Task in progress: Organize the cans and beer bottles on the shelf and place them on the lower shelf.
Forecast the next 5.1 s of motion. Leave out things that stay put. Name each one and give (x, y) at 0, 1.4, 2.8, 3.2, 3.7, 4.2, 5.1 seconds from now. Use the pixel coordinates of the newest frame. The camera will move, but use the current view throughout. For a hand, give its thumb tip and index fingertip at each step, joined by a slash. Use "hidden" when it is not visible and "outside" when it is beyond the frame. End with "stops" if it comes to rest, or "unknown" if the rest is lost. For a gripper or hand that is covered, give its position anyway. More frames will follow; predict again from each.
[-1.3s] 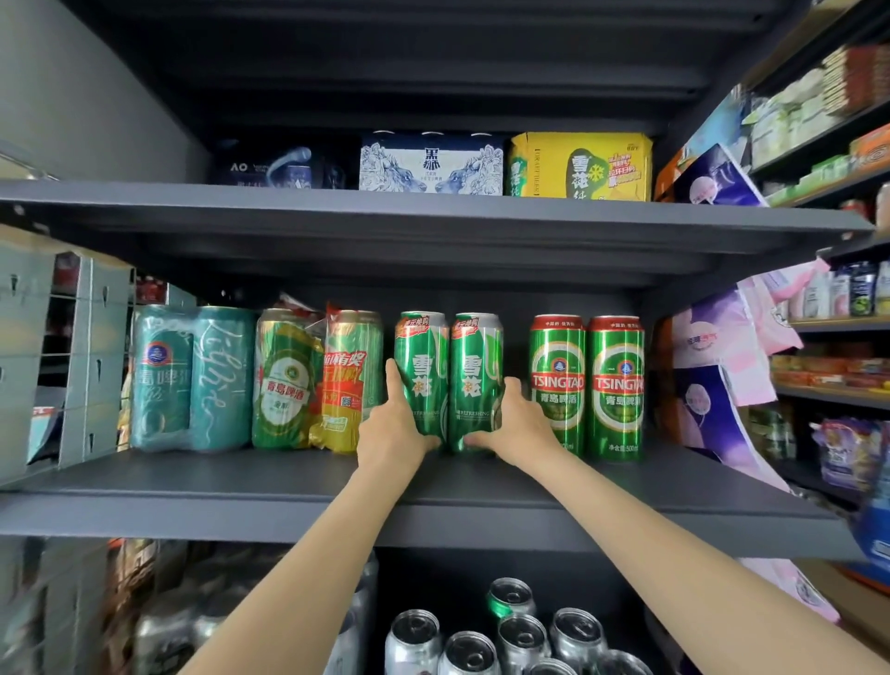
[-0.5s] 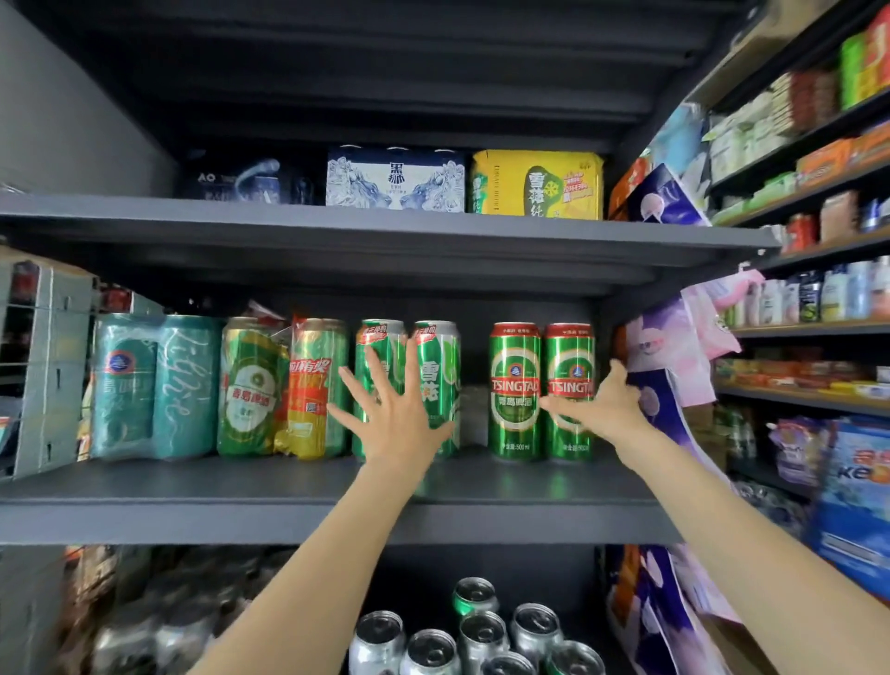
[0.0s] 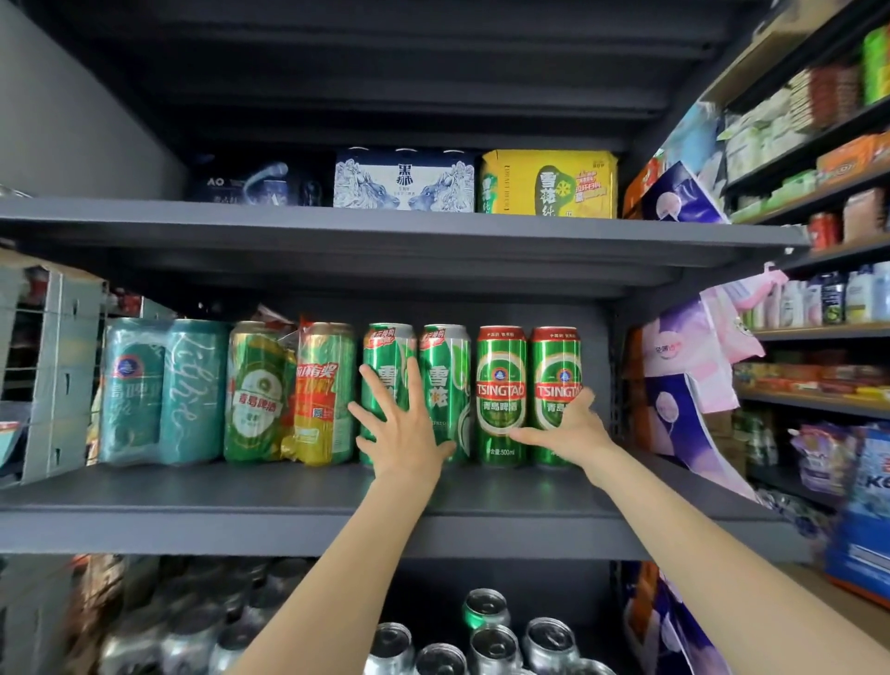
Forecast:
short silver and green Tsingtao can: (439, 664) (439, 664) outside outside (369, 674) (369, 614) (369, 614)
left hand: (453, 439)/(405, 356) outside/(359, 628) outside/(301, 636) outside/(305, 630) outside/(306, 612) outside/(354, 595) outside/(304, 618)
right hand: (505, 429)/(573, 392) outside/(491, 664) outside/(438, 658) outside/(392, 650) outside/(370, 641) outside/(474, 635) outside

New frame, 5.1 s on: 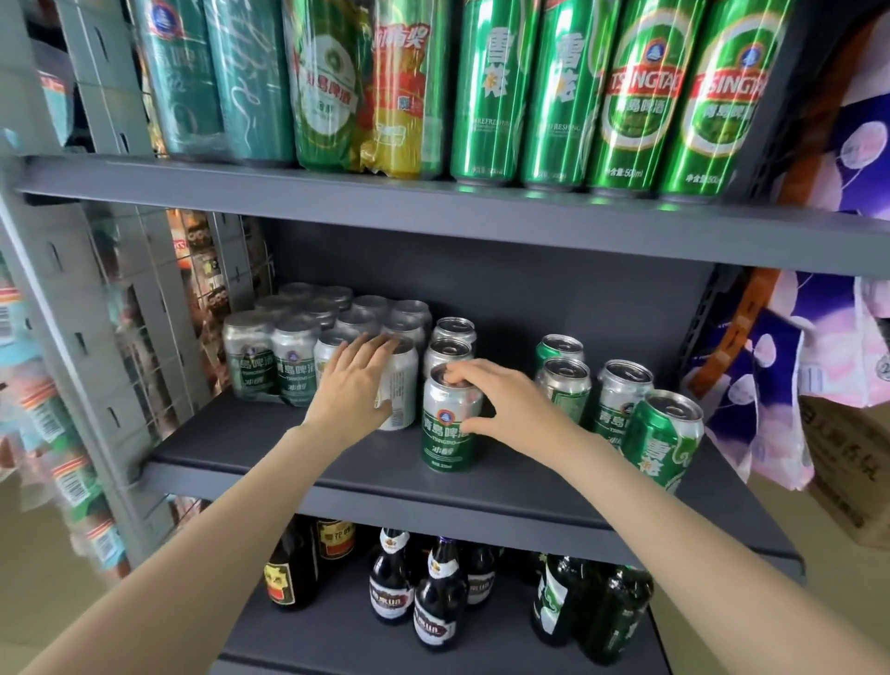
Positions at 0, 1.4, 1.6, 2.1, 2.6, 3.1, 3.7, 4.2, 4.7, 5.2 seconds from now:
short silver and green Tsingtao can: (451, 418) (443, 394) stops
short silver and green Tsingtao can: (562, 394) (513, 392) (495, 381) (495, 371) (503, 354) stops
short silver and green Tsingtao can: (617, 402) (617, 402) (617, 402) (617, 402) (617, 402) (617, 402) (586, 410) (494, 399) stops
short green Snow can: (558, 355) (558, 355) (558, 355) (558, 355) (546, 380) (545, 386) (559, 373) stops
short green Snow can: (658, 444) (658, 444) (658, 444) (658, 444) (658, 444) (658, 444) (658, 444) (658, 444) (660, 449) (557, 414)
left hand: (389, 398)/(392, 332) (455, 391)/(447, 331) (454, 390)/(446, 332) (454, 390)/(446, 331) (454, 390)/(446, 331) (454, 389)/(446, 330) (455, 390)/(447, 331) (453, 389)/(445, 331) (490, 397)/(462, 329) (514, 391)/(489, 350)
right hand: (458, 425)/(441, 376) (499, 390)/(506, 362) (504, 379)/(499, 354) (494, 370)/(497, 339) (537, 377)/(538, 340) (542, 382)/(541, 348) (577, 405)/(558, 359) (487, 392)/(484, 358) (630, 437)/(643, 399) (551, 416)/(547, 355)

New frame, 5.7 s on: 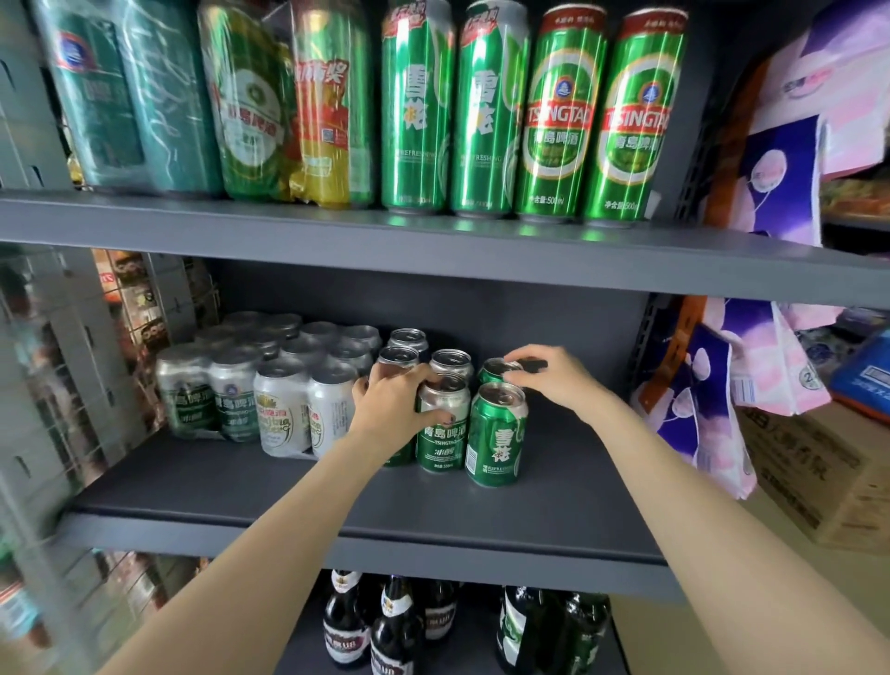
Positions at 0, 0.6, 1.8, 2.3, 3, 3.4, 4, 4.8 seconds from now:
short silver and green Tsingtao can: (442, 422) (437, 422) (436, 405) stops
short green Snow can: (501, 379) (559, 430) (544, 426) (542, 419) stops
short green Snow can: (496, 434) (496, 434) (493, 423) (491, 402) stops
green Snow beer bottle: (520, 629) (520, 629) (520, 629) (520, 629) (523, 614) (525, 606) (508, 590) (508, 596)
green Snow beer bottle: (578, 635) (578, 635) (578, 635) (578, 635) (578, 635) (579, 621) (578, 603) (570, 594)
left hand: (451, 409)/(433, 370) (449, 409)/(431, 369) (480, 428)/(494, 362) (435, 535)/(451, 493) (514, 647)/(505, 594) (545, 639)/(502, 570) (531, 620)/(482, 564) (528, 653)/(514, 628)
right hand: (501, 377)/(500, 364) (542, 399)/(545, 389) (550, 436)/(537, 388) (576, 503)/(564, 451) outside/(605, 617) (568, 657)/(601, 604) (555, 652)/(579, 605) outside/(585, 650)

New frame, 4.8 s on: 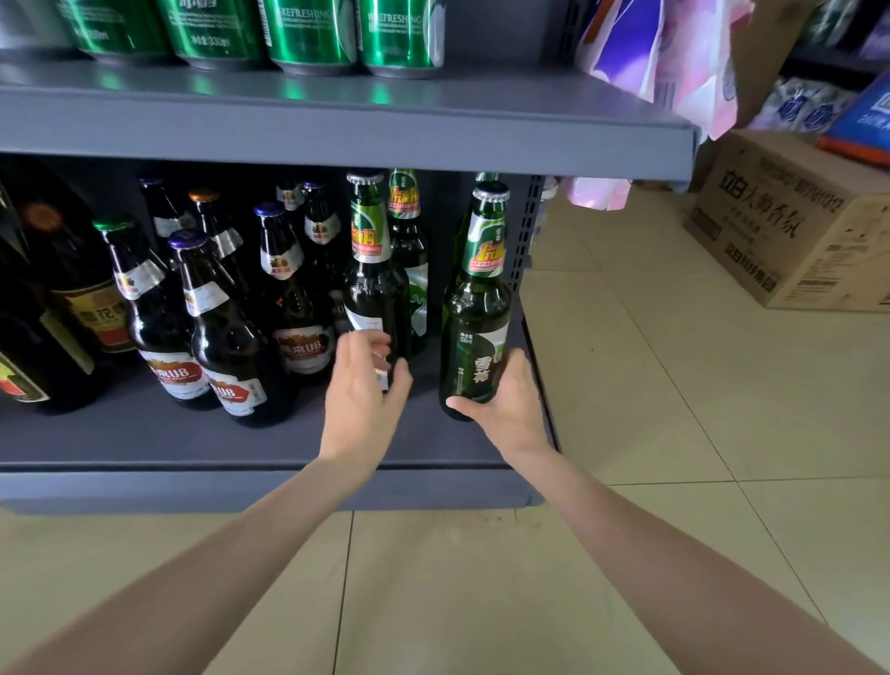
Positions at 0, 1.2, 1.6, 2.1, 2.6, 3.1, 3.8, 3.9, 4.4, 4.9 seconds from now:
green Snow beer bottle: (375, 295) (383, 299) (383, 299) (383, 299) (383, 299) (383, 299) (352, 306) (346, 305) stops
green Snow beer bottle: (476, 313) (445, 304) (450, 306) (470, 299) (490, 288) stops
green Snow beer bottle: (466, 250) (499, 259) (497, 257) (481, 242) stops
green Snow beer bottle: (407, 264) (407, 264) (407, 264) (407, 264) (407, 264) (407, 264) (407, 264) (402, 261) (405, 252) (403, 241)
left hand: (401, 356)/(385, 332) (476, 373)/(442, 333) (474, 378)/(441, 337) (488, 378)/(453, 331) (495, 368)/(469, 312) (390, 415)/(388, 419) (386, 377)/(341, 335) (383, 379)/(337, 336) (373, 382)/(330, 334) (376, 385)/(333, 339)
right hand: (445, 402)/(491, 370) (469, 331)/(493, 301) (464, 327)/(492, 301) (498, 385)/(507, 326) (481, 388)/(497, 343) (478, 386)/(496, 356) (404, 386)/(433, 329) (396, 366)/(431, 315) (393, 331)/(432, 305) (400, 373)/(428, 324)

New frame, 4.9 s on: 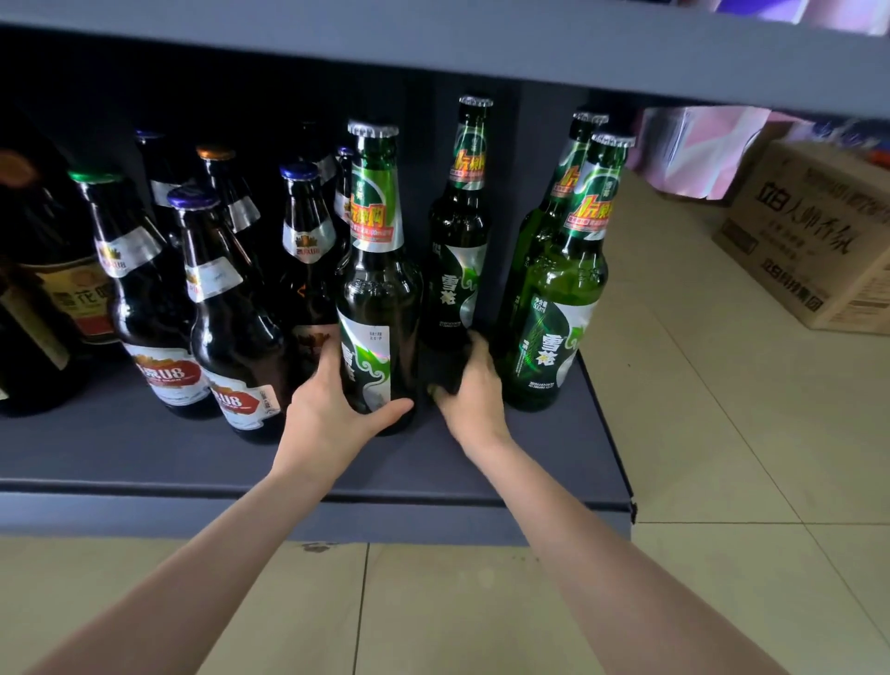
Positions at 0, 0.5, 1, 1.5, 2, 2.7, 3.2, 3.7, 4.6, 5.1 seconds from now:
green Snow beer bottle: (378, 299) (423, 292) (470, 274) (474, 276) (482, 275) stops
brown beer bottle with purple cap: (236, 331) (236, 331) (236, 331) (236, 331) (236, 331) (236, 331) (246, 334) (245, 333) (254, 321) (254, 321)
brown beer bottle with blue cap: (311, 281) (311, 281) (311, 281) (311, 281) (311, 281) (311, 281) (326, 291) (337, 298) (453, 358) (457, 352)
brown beer bottle with blue cap: (345, 230) (345, 230) (345, 230) (345, 230) (345, 230) (345, 230) (345, 230) (345, 230) (356, 260) (358, 256)
left hand: (412, 399)/(361, 339) (446, 396)/(392, 335) (487, 370)/(423, 310) (483, 387)/(427, 333) (492, 385)/(432, 337) (408, 399)/(386, 362) (273, 419)/(215, 363) (284, 395)/(208, 368) (386, 330)/(327, 296) (395, 311)/(327, 274)
right hand: (433, 383)/(467, 327) (512, 392)/(570, 355) (508, 384)/(550, 350) (505, 388)/(554, 346) (505, 389)/(551, 350) (520, 413)/(559, 375) (307, 356)/(355, 290) (315, 355)/(369, 293) (427, 427)/(480, 345) (433, 422)/(480, 340)

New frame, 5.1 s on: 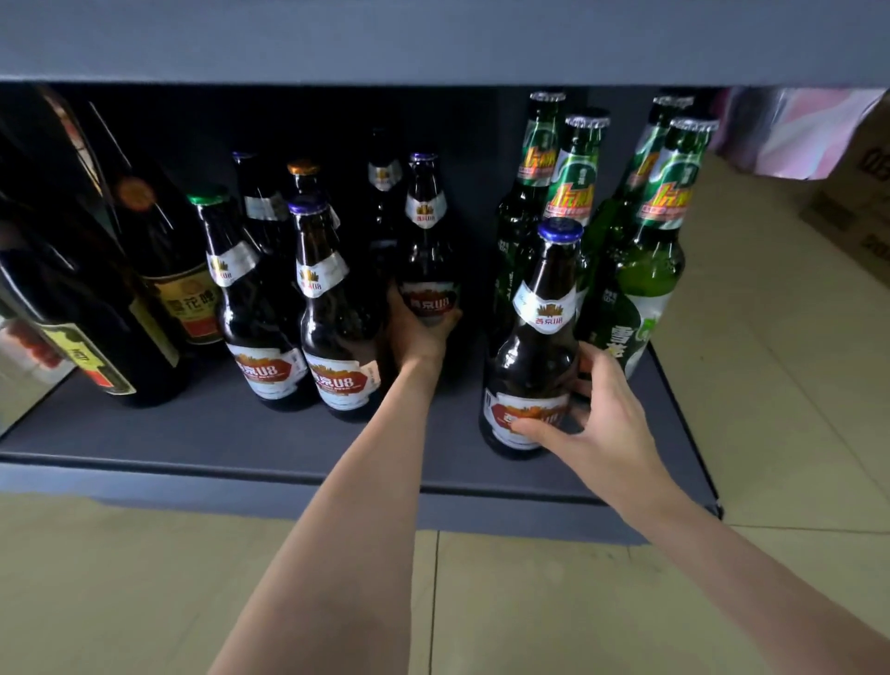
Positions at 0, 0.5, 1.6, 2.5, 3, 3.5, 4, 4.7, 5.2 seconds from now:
brown beer bottle with purple cap: (337, 320) (337, 320) (337, 320) (347, 316) (357, 314) (361, 322) (388, 349) (428, 358) (428, 360)
brown beer bottle with blue cap: (534, 352) (531, 357) (465, 339) (454, 304) (443, 291) stops
brown beer bottle with blue cap: (428, 257) (449, 265) (437, 237) stops
brown beer bottle with green cap: (254, 313) (254, 313) (254, 313) (254, 313) (254, 313) (258, 309) (222, 304) (231, 305) (231, 305)
brown beer bottle with orange cap: (323, 230) (323, 230) (323, 230) (323, 230) (323, 230) (323, 230) (323, 230) (344, 265) (369, 254)
left hand: (461, 309)/(395, 275) (479, 321)/(418, 275) (361, 423)/(358, 429) (372, 390)/(321, 379) (345, 395)/(327, 380) (300, 364)/(223, 317) (257, 370)/(200, 351) (381, 330)/(319, 308) (396, 329)/(346, 289)
right hand: (508, 420)/(553, 339) (508, 425)/(555, 344) (449, 406)/(493, 347) (446, 388)/(485, 363) (379, 413)/(413, 353) (334, 373)/(391, 329) (365, 414)/(410, 346) (400, 428)/(454, 361) (403, 429)/(448, 364)

